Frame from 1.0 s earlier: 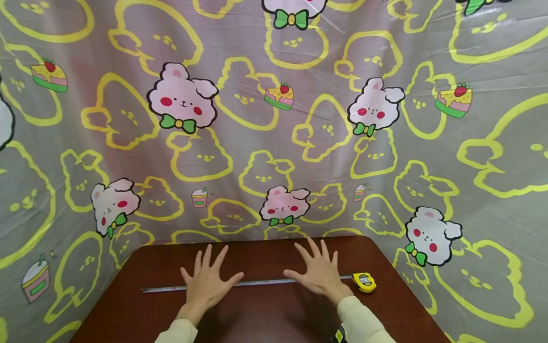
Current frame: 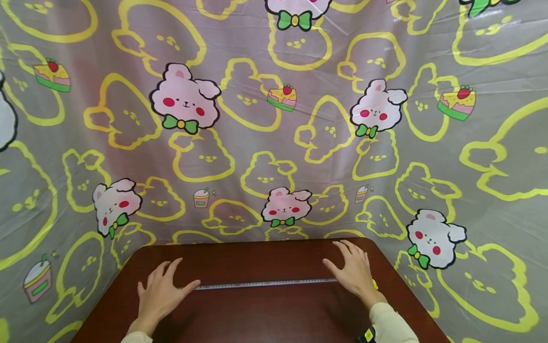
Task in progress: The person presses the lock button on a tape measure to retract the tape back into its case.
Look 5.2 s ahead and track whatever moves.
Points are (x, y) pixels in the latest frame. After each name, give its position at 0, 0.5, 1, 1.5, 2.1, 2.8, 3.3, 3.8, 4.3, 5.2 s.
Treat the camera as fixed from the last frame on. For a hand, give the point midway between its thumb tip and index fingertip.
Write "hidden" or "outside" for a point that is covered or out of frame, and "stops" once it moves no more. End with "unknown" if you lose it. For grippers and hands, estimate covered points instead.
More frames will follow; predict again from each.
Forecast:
yellow tape measure: (366, 281) (366, 281) (366, 281) (364, 282) (363, 281) (365, 279) (368, 272) (372, 261) (380, 255) (383, 248)
left hand: (188, 271) (169, 278) (147, 287) (151, 293) (149, 290) (147, 290) (138, 282) (133, 270) (135, 260) (136, 255)
right hand: (328, 252) (343, 259) (359, 270) (358, 279) (358, 280) (361, 278) (362, 270) (367, 259) (373, 253) (375, 246)

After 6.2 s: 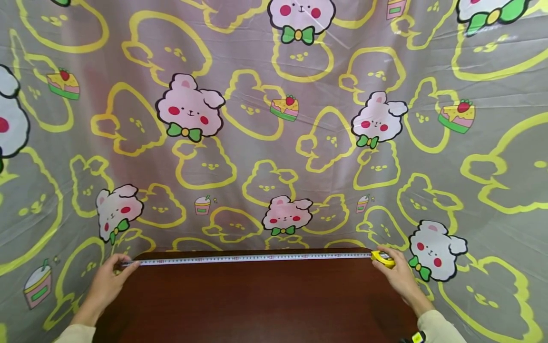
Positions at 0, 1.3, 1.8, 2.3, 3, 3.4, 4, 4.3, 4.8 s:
yellow tape measure: (383, 258) (374, 261) (369, 262) (366, 263) (360, 265) (356, 265) (353, 266) (351, 266) (346, 266)
left hand: (133, 263) (142, 265) (146, 264) (150, 264) (160, 265) (163, 264) (167, 263) (169, 263) (173, 264)
right hand: (376, 256) (366, 257) (361, 259) (357, 259) (351, 260) (347, 261) (344, 263) (342, 264) (338, 264)

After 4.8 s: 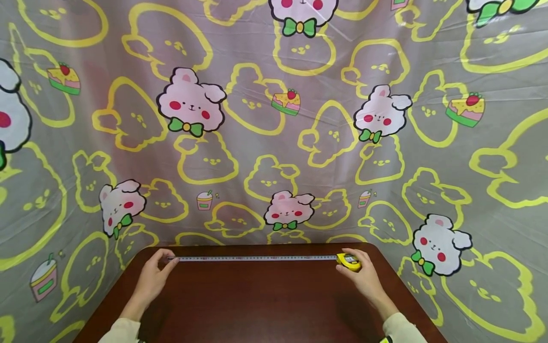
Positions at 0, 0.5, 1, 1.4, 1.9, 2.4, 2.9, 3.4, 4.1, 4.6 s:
yellow tape measure: (348, 261) (345, 262) (341, 263) (337, 264) (333, 265) (328, 266) (325, 266) (322, 267) (317, 269) (313, 269)
left hand: (175, 259) (178, 259) (185, 259) (188, 259) (191, 260) (196, 261) (199, 263) (201, 265) (208, 266) (212, 266)
right hand: (340, 259) (335, 259) (332, 260) (327, 261) (323, 262) (318, 262) (315, 263) (312, 264) (308, 266) (303, 265)

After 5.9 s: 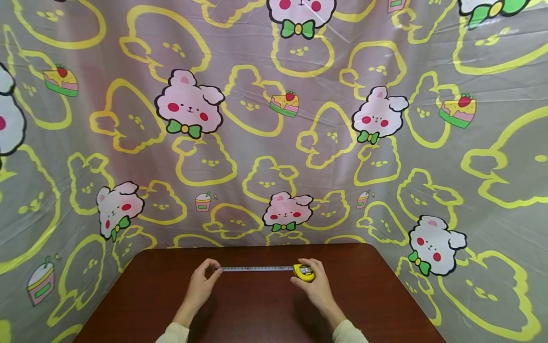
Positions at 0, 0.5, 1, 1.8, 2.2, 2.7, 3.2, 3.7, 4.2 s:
yellow tape measure: (304, 272) (299, 274) (297, 274) (289, 275) (285, 276) (279, 277) (277, 278) (273, 279) (270, 280)
left hand: (220, 270) (226, 271) (230, 272) (240, 272) (244, 272) (249, 274) (255, 273) (259, 274) (260, 273)
right hand: (294, 270) (290, 271) (286, 272) (280, 273) (274, 274) (269, 276) (267, 278) (263, 279) (260, 280)

